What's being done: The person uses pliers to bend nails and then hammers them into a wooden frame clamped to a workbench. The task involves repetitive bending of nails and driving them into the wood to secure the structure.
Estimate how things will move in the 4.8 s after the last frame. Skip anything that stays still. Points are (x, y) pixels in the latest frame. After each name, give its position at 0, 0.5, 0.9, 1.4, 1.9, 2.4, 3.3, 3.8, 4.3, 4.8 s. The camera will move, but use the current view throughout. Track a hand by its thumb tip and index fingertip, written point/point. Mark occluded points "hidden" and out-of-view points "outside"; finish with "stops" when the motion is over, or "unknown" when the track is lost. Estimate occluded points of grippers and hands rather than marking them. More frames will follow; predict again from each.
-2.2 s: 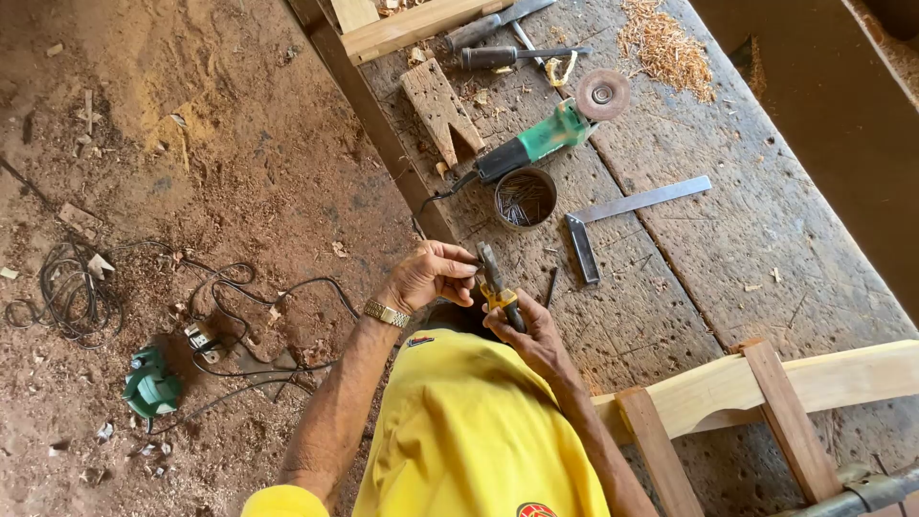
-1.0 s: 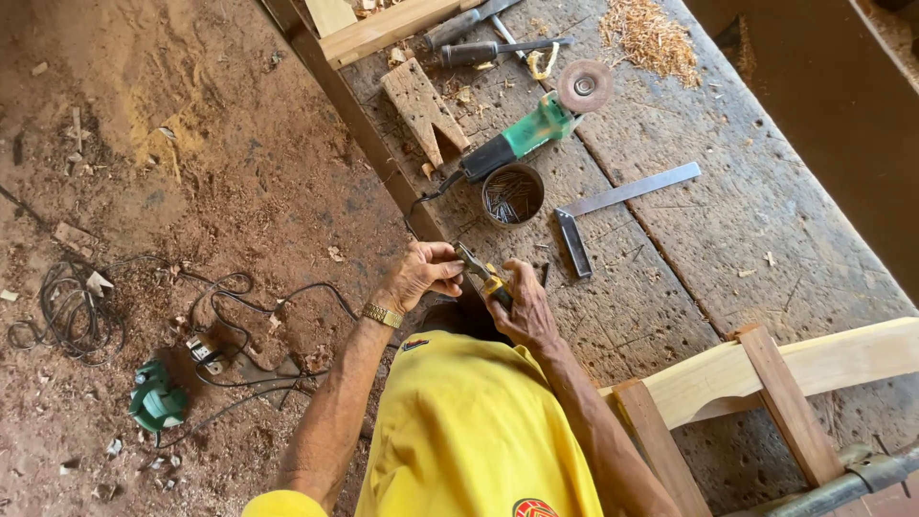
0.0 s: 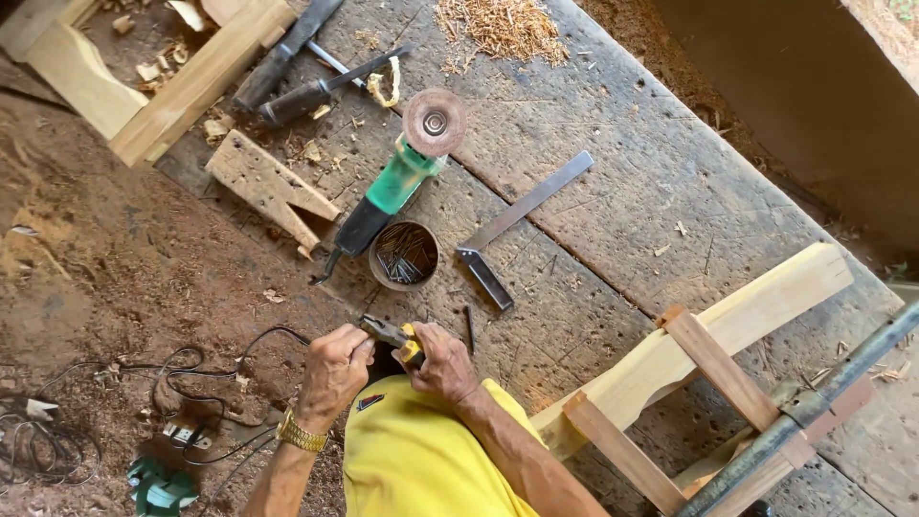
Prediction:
yellow and black pliers: (404, 342) (404, 340) (407, 393) (407, 405) (403, 394) (404, 376) (406, 345) (425, 470) outside outside
small steel nail: (372, 337) (373, 358) (374, 375) (375, 396) (373, 386) (368, 380) (378, 432) (384, 468) outside outside
left hand: (369, 336)/(375, 342) (365, 345)/(366, 360) (375, 385)/(381, 393) (369, 394)/(377, 390) (370, 387)/(380, 382) (369, 383)/(380, 387) (371, 342)/(374, 346) (378, 472)/(392, 471) outside outside
right hand: (403, 353)/(408, 334) (414, 373)/(414, 359) (399, 417)/(405, 419) (403, 426)/(402, 413) (399, 406)/(401, 390) (392, 397)/(404, 373) (404, 363)/(415, 342) (423, 481)/(424, 453) outside outside

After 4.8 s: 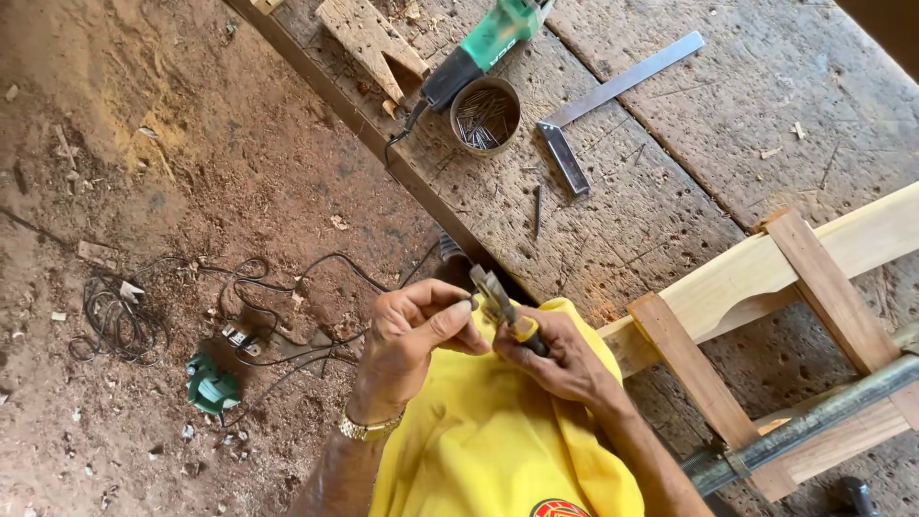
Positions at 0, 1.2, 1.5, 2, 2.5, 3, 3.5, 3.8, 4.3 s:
yellow and black pliers: (514, 319) (511, 292) (514, 296) (512, 283) (486, 224) (474, 212) (482, 199) (488, 198) (488, 239)
small steel nail: (472, 300) (479, 267) (480, 270) (479, 259) (455, 208) (446, 184) hidden hidden hidden
left hand: (463, 306)/(471, 305) (478, 275)/(473, 272) (477, 276)/(473, 274) (476, 267)/(478, 264) (456, 211)/(456, 206) (443, 187)/(451, 193) (451, 171)/(452, 183) (459, 174)/(459, 181) (443, 201)/(463, 222)
right hand: (502, 351)/(508, 357) (504, 324)/(508, 333) (506, 327)/(514, 333) (502, 308)/(508, 297) (493, 245)/(486, 208) (482, 234)/(485, 202) (488, 223)/(491, 187) (492, 223)/(493, 187) (476, 263)/(480, 252)

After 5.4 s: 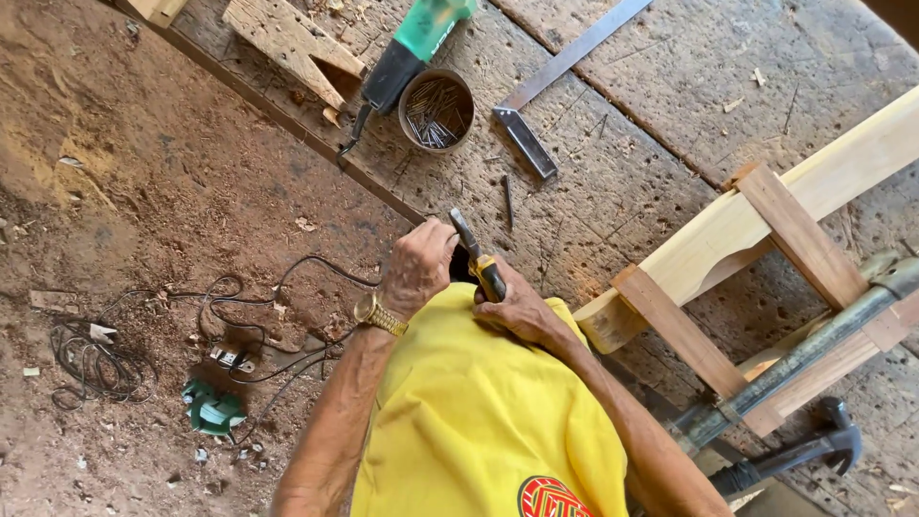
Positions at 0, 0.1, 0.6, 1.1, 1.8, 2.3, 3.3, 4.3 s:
yellow and black pliers: (480, 261) (478, 260) (459, 248) (460, 240) (464, 238) (474, 253) (456, 252) (530, 251)
left hand: (458, 233)/(455, 237) (457, 233)/(455, 235) (452, 239)/(436, 218) (449, 268)/(440, 251) (445, 265)/(456, 266) (460, 198)/(458, 197) (447, 176)/(435, 150) (452, 188)/(452, 164)
right hand: (473, 311)/(472, 274) (470, 309)/(473, 272) (420, 281)/(443, 269) (427, 268)/(447, 268) (425, 259)/(449, 264) (455, 259)/(462, 255) (471, 269)/(474, 267) (513, 281)/(520, 276)

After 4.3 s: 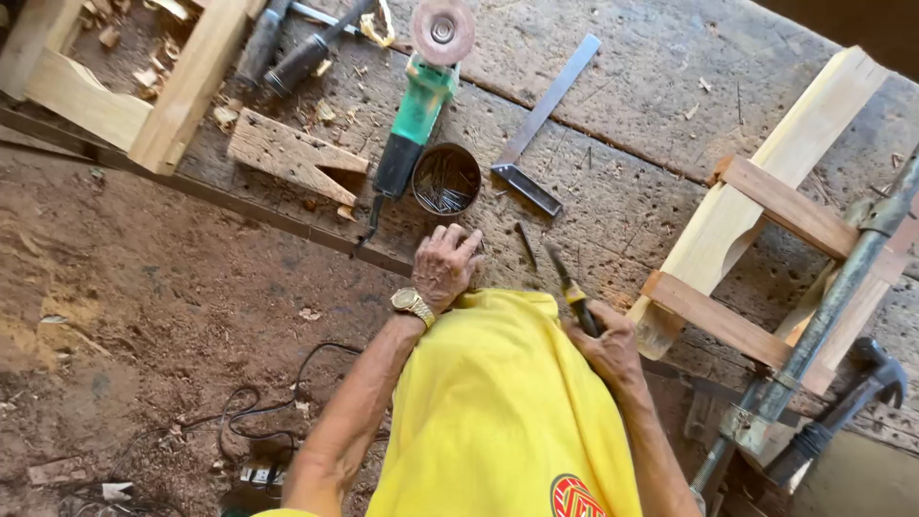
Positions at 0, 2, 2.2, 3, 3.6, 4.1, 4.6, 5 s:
yellow and black pliers: (573, 293) hidden hidden hidden (535, 280) (503, 270) (505, 275) (509, 277)
small steel nail: hidden hidden hidden hidden (448, 213) (467, 256) stops
left hand: (483, 254)/(478, 232) (441, 208)/(447, 198) (443, 202)/(449, 191) (454, 205)/(451, 201) (441, 217)/(444, 208) (462, 258)/(461, 255) stops

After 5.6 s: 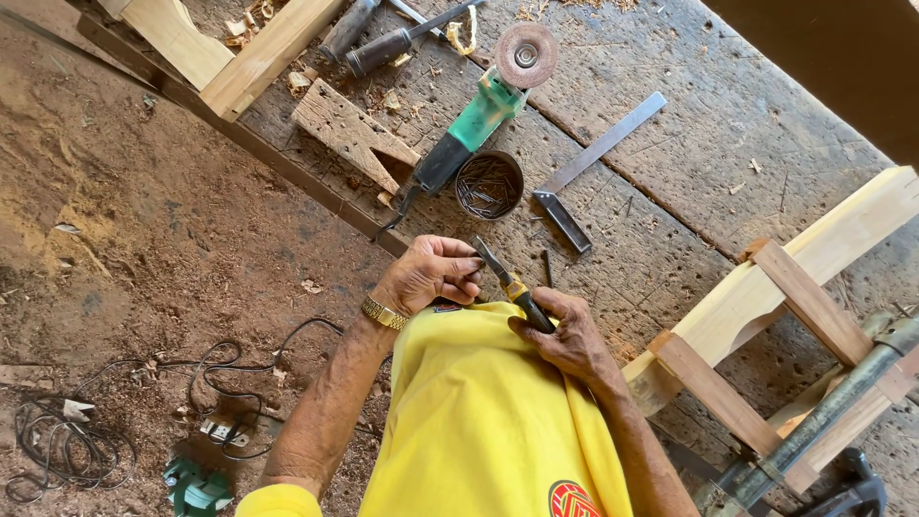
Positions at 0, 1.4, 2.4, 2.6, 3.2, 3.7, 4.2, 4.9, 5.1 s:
yellow and black pliers: (514, 289) (501, 280) (491, 275) (489, 271) (483, 268) (472, 284) (477, 323) (479, 337) (478, 339)
left hand: (475, 260)/(477, 261) (495, 270)/(476, 252) (463, 284)/(469, 292) (455, 272)/(455, 278) (447, 281)/(448, 286) (476, 291)/(471, 288) (509, 215)/(507, 197) (469, 200)/(468, 190) (466, 201)/(469, 192)
right hand: (512, 327)/(529, 323) (508, 303)/(503, 267) (508, 294)/(496, 264) (502, 285)/(495, 260) (486, 271)/(490, 255) (485, 296)/(485, 284) (499, 316)/(497, 313) (503, 325)/(497, 321) (504, 327)/(496, 323)

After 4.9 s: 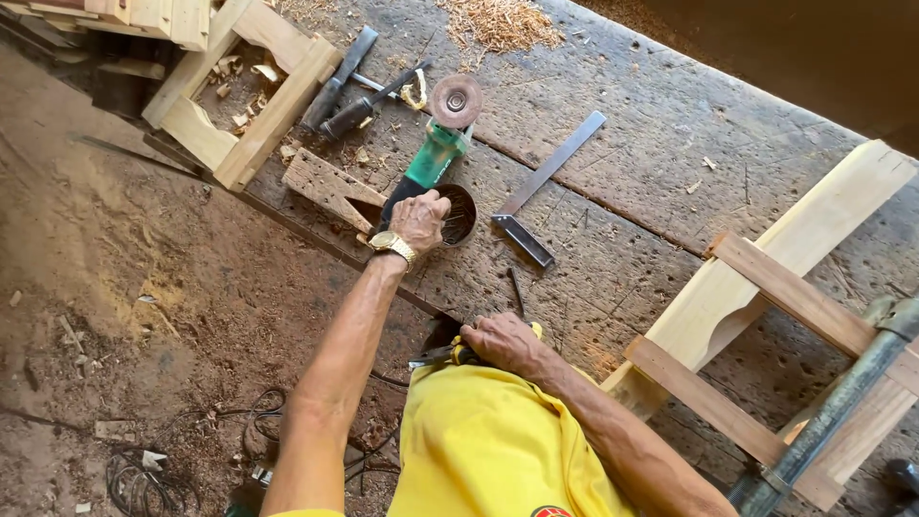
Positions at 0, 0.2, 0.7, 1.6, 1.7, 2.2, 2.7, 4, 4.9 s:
yellow and black pliers: (455, 353) (454, 356) (456, 364) (441, 347) (431, 349) (419, 375) (430, 375) (435, 371) (458, 324)
small steel nail: hidden hidden hidden (382, 336) (378, 352) (393, 375) (391, 379) (402, 373) (430, 321)
left hand: (441, 225)/(439, 215) (441, 227)/(444, 218) (449, 229)/(452, 219) (373, 336)/(373, 331) (372, 355)/(372, 348) (391, 379)/(395, 373) (388, 386)/(391, 380) (398, 375)/(403, 378) (440, 326)/(427, 312)
right hand: (477, 339)/(473, 337) (478, 341)/(472, 339) (481, 349)/(473, 345) (449, 368)/(450, 362) (435, 373)/(438, 372) (424, 399)/(431, 401) (439, 399)/(449, 392) (447, 384)/(454, 378) (467, 341)/(450, 315)

